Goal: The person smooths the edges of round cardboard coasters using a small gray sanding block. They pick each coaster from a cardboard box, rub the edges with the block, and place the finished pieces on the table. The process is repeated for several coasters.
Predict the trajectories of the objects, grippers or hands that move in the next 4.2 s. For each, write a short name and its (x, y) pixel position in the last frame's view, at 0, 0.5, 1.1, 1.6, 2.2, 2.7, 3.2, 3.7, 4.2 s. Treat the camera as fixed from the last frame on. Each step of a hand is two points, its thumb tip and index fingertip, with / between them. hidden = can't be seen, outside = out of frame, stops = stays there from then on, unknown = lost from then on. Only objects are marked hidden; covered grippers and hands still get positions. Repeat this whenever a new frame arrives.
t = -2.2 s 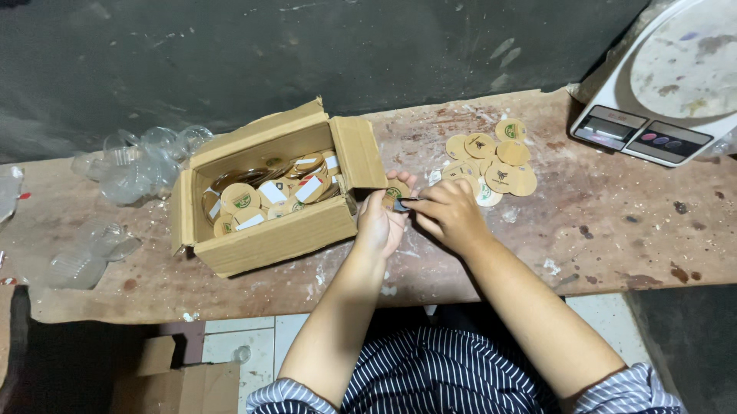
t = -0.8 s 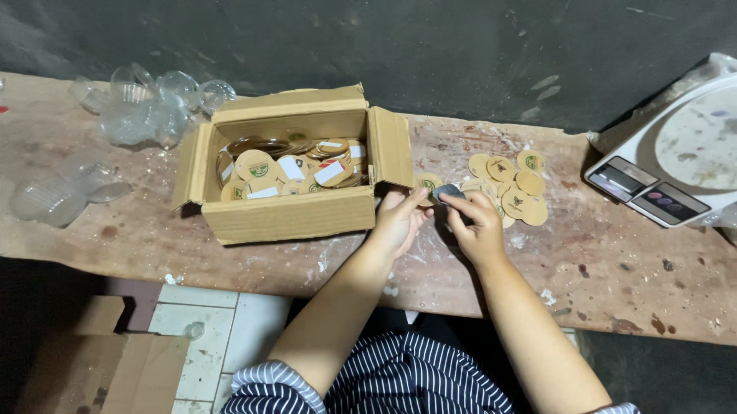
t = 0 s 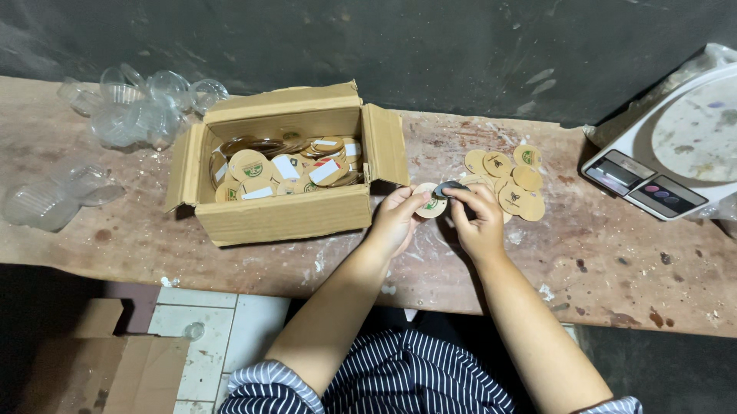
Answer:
small gray sanding block: (449, 190) (433, 197) (441, 196) (452, 191) (452, 195) (451, 195) (453, 191) (463, 185) (456, 187)
round cardboard coaster with green logo: (428, 200) (421, 191) (424, 192) (431, 202) (431, 209) (432, 211) (436, 215) (427, 207) (431, 195)
left hand: (431, 192)/(428, 190) (421, 181)/(418, 189) (431, 182)/(426, 192) (437, 192)/(435, 203) (439, 199)/(438, 202) (439, 200)/(441, 196) (440, 205)/(444, 199) (434, 203)/(432, 194) (440, 197)/(437, 191)
right hand: (453, 198)/(445, 189) (438, 207)/(431, 200) (445, 203)/(437, 196) (455, 200)/(448, 192) (454, 204)/(447, 197) (456, 205)/(448, 197) (455, 203)/(447, 194) (466, 200)/(461, 184) (449, 200)/(456, 182)

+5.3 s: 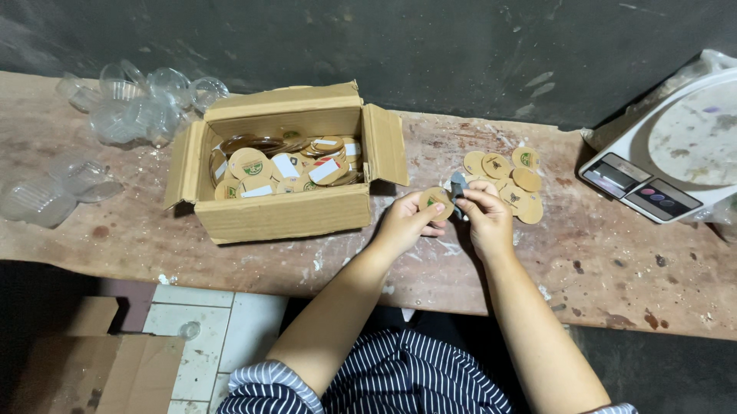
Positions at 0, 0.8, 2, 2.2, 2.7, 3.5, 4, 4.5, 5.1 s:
left hand: (442, 203)/(442, 200) (441, 208)/(444, 198) (444, 219)/(446, 216) (443, 218)/(442, 219) (443, 216)/(439, 200) (446, 209)/(435, 188) (445, 210)/(427, 190) (445, 208)/(438, 188) (446, 212)/(437, 193)

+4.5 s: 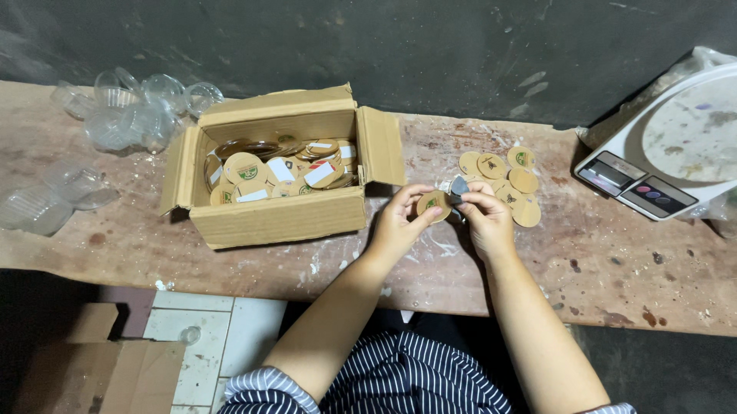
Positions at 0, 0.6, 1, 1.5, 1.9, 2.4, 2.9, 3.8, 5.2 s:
left hand: (439, 208)/(432, 188) (441, 212)/(431, 194) (438, 212)/(430, 192) (437, 208)/(437, 190) (431, 206)/(434, 189) (435, 210)/(436, 191) (433, 209)/(434, 189) (423, 199)/(434, 188) (429, 204)/(431, 184)

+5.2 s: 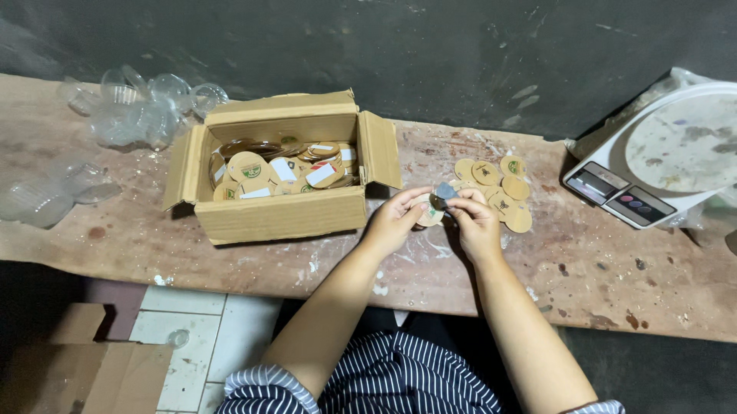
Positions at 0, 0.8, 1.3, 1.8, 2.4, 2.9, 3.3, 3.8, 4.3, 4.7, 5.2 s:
small gray sanding block: (443, 195) (442, 195) (442, 194) (438, 195) (440, 194) (445, 190) (457, 188) (472, 188) (442, 197) stops
right hand: (448, 205)/(447, 202) (447, 206)/(445, 202) (445, 206)/(444, 202) (443, 207)/(441, 203) (445, 206)/(443, 202) (445, 204)/(444, 200) (458, 198)/(458, 194) (470, 194)/(471, 190) (441, 210)/(441, 205) stops

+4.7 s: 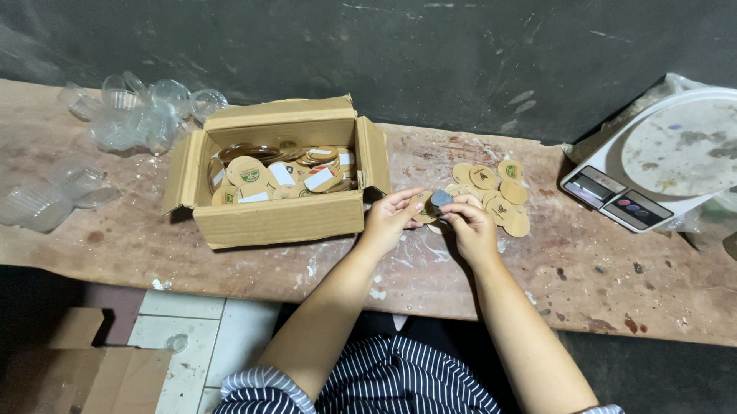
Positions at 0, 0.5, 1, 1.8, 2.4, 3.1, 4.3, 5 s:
small gray sanding block: (440, 201) (442, 200) (441, 198) (447, 196) (442, 198) (477, 188) (413, 222) (422, 211)
round cardboard coaster with green logo: (425, 207) (425, 209) (425, 211) (430, 222) (435, 228) (418, 215) (413, 215) (421, 200)
left hand: (422, 204)/(422, 188) (423, 208)/(423, 190) (423, 206)/(425, 190) (428, 215)/(431, 200) (431, 218)/(433, 206) (411, 200)/(425, 185) (392, 194)/(421, 184) (412, 203)/(421, 180)
right hand: (441, 213)/(440, 210) (445, 211)/(444, 208) (443, 210)/(443, 207) (447, 208)/(447, 205) (445, 210)/(445, 206) (472, 196)/(475, 193) (416, 231)/(411, 229) (423, 223)/(419, 218)

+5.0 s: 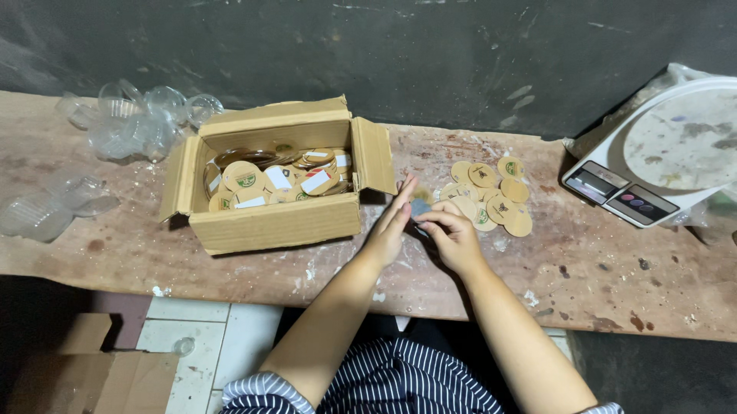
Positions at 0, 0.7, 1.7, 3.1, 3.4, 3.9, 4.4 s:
small gray sanding block: (419, 210) (449, 194) (465, 188) (470, 188) (470, 189) (470, 190) (461, 196)
left hand: (408, 202)/(417, 178) (404, 233)/(406, 201) (243, 167)/(231, 161) (434, 209)/(431, 191) (431, 208)/(427, 192) stops
right hand: (420, 222)/(416, 218) (447, 206)/(444, 199) (460, 197)/(462, 191) (469, 195)/(471, 189) (467, 196)/(469, 190) (468, 198)/(470, 193) (459, 203)/(461, 198)

